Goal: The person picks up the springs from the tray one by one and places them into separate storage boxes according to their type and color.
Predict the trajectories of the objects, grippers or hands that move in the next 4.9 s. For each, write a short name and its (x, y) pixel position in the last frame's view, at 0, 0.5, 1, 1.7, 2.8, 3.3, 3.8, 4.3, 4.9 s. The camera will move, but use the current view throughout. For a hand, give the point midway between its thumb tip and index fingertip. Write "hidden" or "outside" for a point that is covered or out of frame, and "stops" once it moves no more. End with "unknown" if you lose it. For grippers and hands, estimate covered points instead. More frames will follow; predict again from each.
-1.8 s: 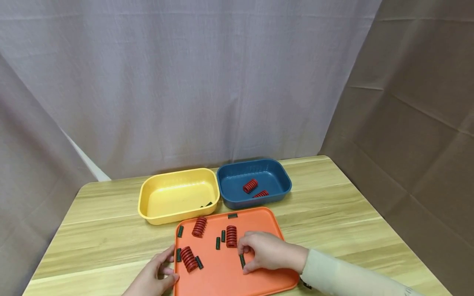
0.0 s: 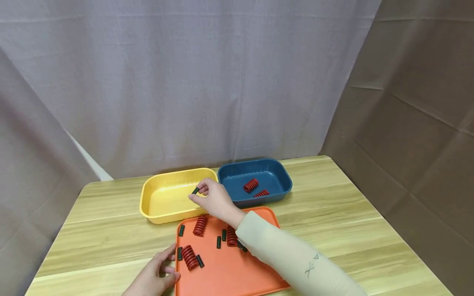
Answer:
small dark green spring: (196, 191) (194, 193) (193, 194) hidden (208, 200) stops
right hand: (202, 193) (200, 194) (200, 195) (201, 193) (233, 222) (239, 232) stops

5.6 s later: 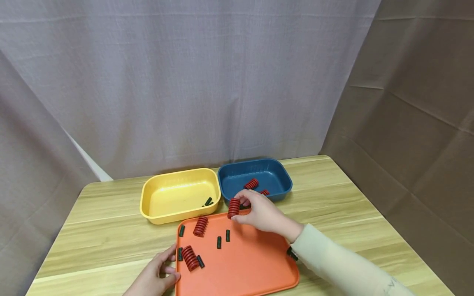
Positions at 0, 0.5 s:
large red spring: (234, 208) (236, 178)
right hand: (241, 209) (242, 180)

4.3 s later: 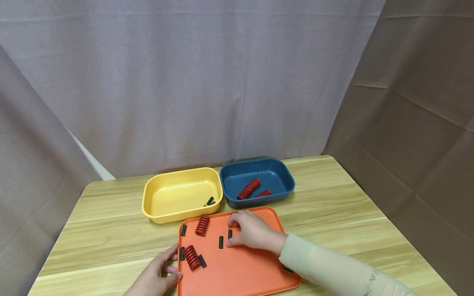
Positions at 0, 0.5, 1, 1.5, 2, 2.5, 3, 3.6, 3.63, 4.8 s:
small dark green spring: (230, 234) (229, 233) (229, 232) (225, 220) (211, 201) (198, 191) (195, 191) (194, 191) (194, 191) (206, 191)
right hand: (236, 235) (237, 236) (236, 234) (231, 220) (217, 202) (203, 190) (201, 190) (201, 191) (201, 190) (228, 205)

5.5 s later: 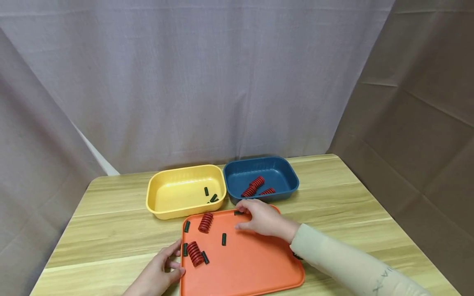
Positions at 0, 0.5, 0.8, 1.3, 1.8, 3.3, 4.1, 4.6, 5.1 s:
small dark green spring: (238, 213) (238, 213) (239, 216) (236, 219) (236, 220) (226, 209) (197, 187) (194, 188) (192, 188)
right hand: (243, 218) (242, 219) (242, 221) (243, 220) (242, 221) (232, 209) (204, 186) stops

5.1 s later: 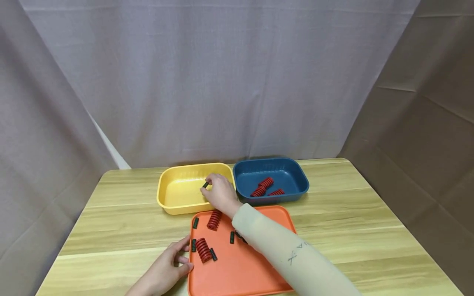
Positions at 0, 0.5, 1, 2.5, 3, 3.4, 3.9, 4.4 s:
small dark green spring: (205, 185) (219, 201) stops
small dark green spring: (232, 238) (232, 238) (232, 238) (232, 233) (232, 234) (234, 229) (227, 212) (219, 197)
right hand: (212, 185) (224, 191) (240, 226) (238, 235) (239, 235) (240, 232) (233, 212) (224, 198)

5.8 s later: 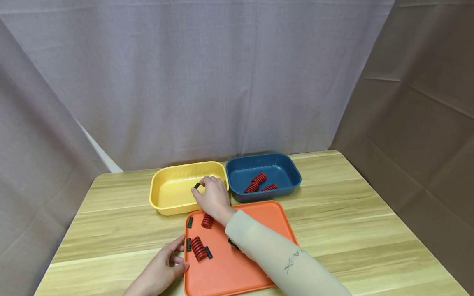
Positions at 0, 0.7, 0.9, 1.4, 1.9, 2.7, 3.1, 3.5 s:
small dark green spring: (197, 186) (202, 199) stops
large red spring: (207, 220) (207, 220) (207, 220) (207, 220) (209, 216) (209, 217) (214, 220) (220, 214)
right hand: (204, 186) (205, 186) (209, 188) (218, 202) (219, 213) (217, 218) (222, 221) (229, 215)

